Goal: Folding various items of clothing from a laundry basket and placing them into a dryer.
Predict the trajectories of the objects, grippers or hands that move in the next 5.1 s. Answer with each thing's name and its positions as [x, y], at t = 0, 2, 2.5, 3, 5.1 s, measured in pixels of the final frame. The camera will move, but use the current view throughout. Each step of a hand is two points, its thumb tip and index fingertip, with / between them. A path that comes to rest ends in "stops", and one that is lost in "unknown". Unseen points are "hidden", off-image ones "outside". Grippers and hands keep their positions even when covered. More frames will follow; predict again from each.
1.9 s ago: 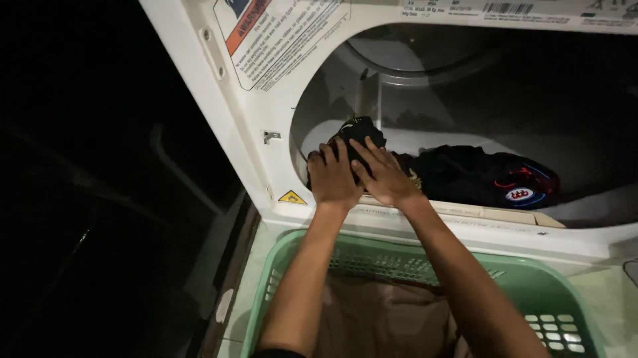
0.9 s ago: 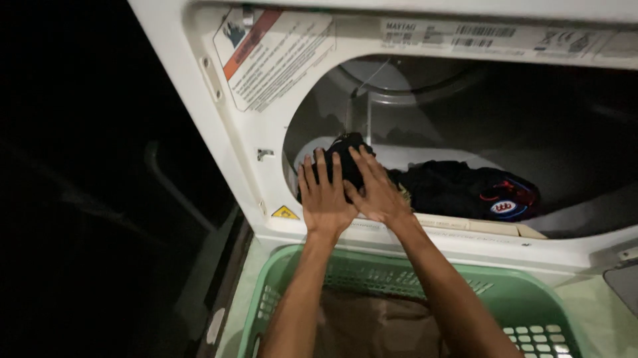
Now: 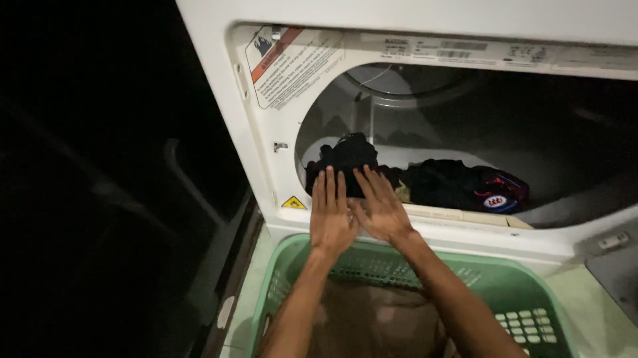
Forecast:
tan garment: [377, 323] outside outside outside outside
left hand: [353, 213]/[341, 173] [323, 342]/[331, 328] outside outside outside
right hand: [352, 199]/[352, 169] outside/[414, 323] outside outside outside

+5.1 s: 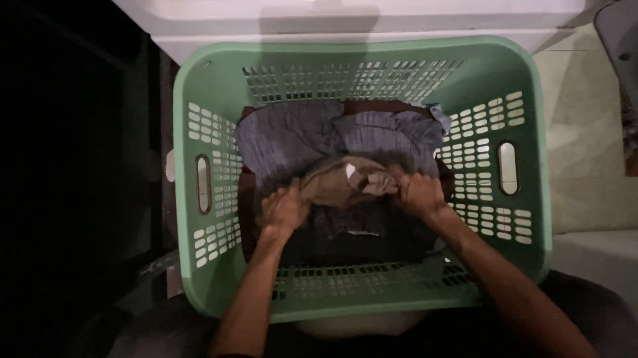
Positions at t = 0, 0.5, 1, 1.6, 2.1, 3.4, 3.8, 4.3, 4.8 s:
tan garment: [341, 182] [349, 185] [340, 196] [344, 212] [345, 214] outside outside outside outside
left hand: [302, 200]/[297, 195] [370, 203]/[328, 174] [321, 220]/[343, 194] [333, 239]/[336, 189] [325, 236]/[333, 194] [290, 24]/outside outside outside outside
right hand: [398, 188]/[405, 186] [364, 208]/[356, 203] [372, 212]/[390, 178] [362, 245]/[354, 194] [356, 241]/[358, 196] [411, 34]/outside outside outside outside

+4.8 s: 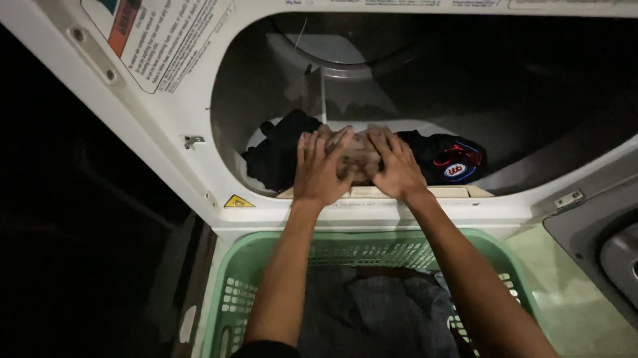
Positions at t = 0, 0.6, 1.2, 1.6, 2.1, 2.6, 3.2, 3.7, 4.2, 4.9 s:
tan garment: [357, 154] [351, 158] [350, 160] [351, 168] [351, 168] [351, 168] [351, 168] [351, 168] hidden hidden
blue-gray textured garment: [374, 318] [374, 318] [374, 318] [374, 318] [374, 318] [374, 318] outside outside outside outside
left hand: [352, 169]/[348, 131] [345, 176]/[338, 138] [347, 174]/[341, 135] [350, 166]/[343, 129] [333, 232]/[331, 200] [323, 309]/[324, 282] [322, 325]/[327, 308] [327, 357]/[333, 336] outside outside
right hand: [368, 168]/[370, 133] [363, 174]/[353, 145] [361, 175]/[354, 134] [365, 176]/[362, 128] [374, 231]/[376, 199] [392, 306]/[378, 284] [394, 324]/[382, 308] [402, 355]/[390, 331] outside outside

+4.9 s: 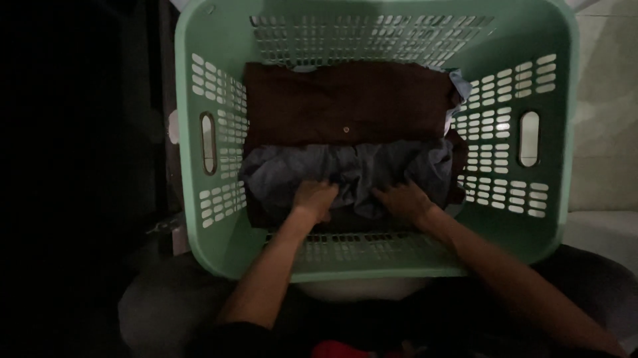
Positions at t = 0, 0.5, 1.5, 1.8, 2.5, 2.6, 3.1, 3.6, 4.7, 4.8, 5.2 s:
blue-gray textured garment: [351, 181] [354, 162] [361, 149] [371, 133] [368, 130] [368, 130] [363, 152] stops
left hand: [334, 200]/[332, 196] [332, 187]/[328, 169] [322, 193]/[310, 157] [333, 174]/[317, 155] [361, 182]/[343, 152] [350, 183]/[336, 151] [335, 191]/[360, 166] [338, 200]/[331, 154] [351, 200]/[340, 151] [348, 204]/[342, 155] [337, 195]/[342, 154]
right hand: [395, 203]/[375, 187] [384, 189]/[391, 171] [402, 178]/[396, 149] [393, 177]/[400, 141] [366, 164]/[378, 144] [373, 164]/[382, 139] [376, 198]/[370, 139] [386, 180]/[372, 164] [382, 190]/[377, 141] [381, 194]/[372, 148] [389, 184]/[376, 154]

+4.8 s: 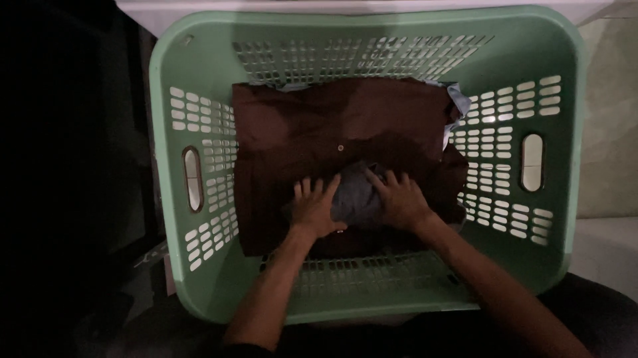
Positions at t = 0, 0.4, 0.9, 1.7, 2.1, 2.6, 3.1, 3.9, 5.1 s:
blue-gray textured garment: [355, 196] [356, 194] [362, 124] outside outside outside outside outside outside
left hand: [345, 226]/[337, 176] [334, 217]/[338, 175] [349, 159]/[333, 94] outside unknown
right hand: [378, 214]/[368, 168] [386, 203]/[372, 174] [404, 151]/[386, 88] outside unknown

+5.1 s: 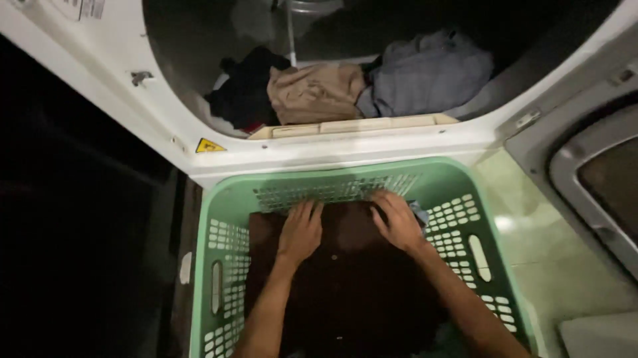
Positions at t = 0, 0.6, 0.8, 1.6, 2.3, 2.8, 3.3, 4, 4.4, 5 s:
dark brown button shirt: [344, 280] [344, 280] [332, 297] [340, 336] [344, 337] [339, 336] [339, 324] [340, 323] [341, 326] [335, 305]
left hand: [320, 218]/[321, 200] [298, 248]/[300, 231] [301, 254]/[304, 241] [313, 332]/[312, 329] outside [314, 352]/[313, 328] [318, 334]/[306, 304] [297, 341]/[307, 304] [293, 354]/[309, 306] [327, 310]/[312, 300]
right hand: [371, 208]/[369, 193] [361, 236]/[362, 216] [367, 236]/[364, 226] [398, 331]/[384, 319] outside/[380, 349] [401, 343]/[395, 335] [389, 319]/[377, 293] [407, 328]/[381, 294] [404, 314]/[383, 291] [369, 304]/[377, 282]

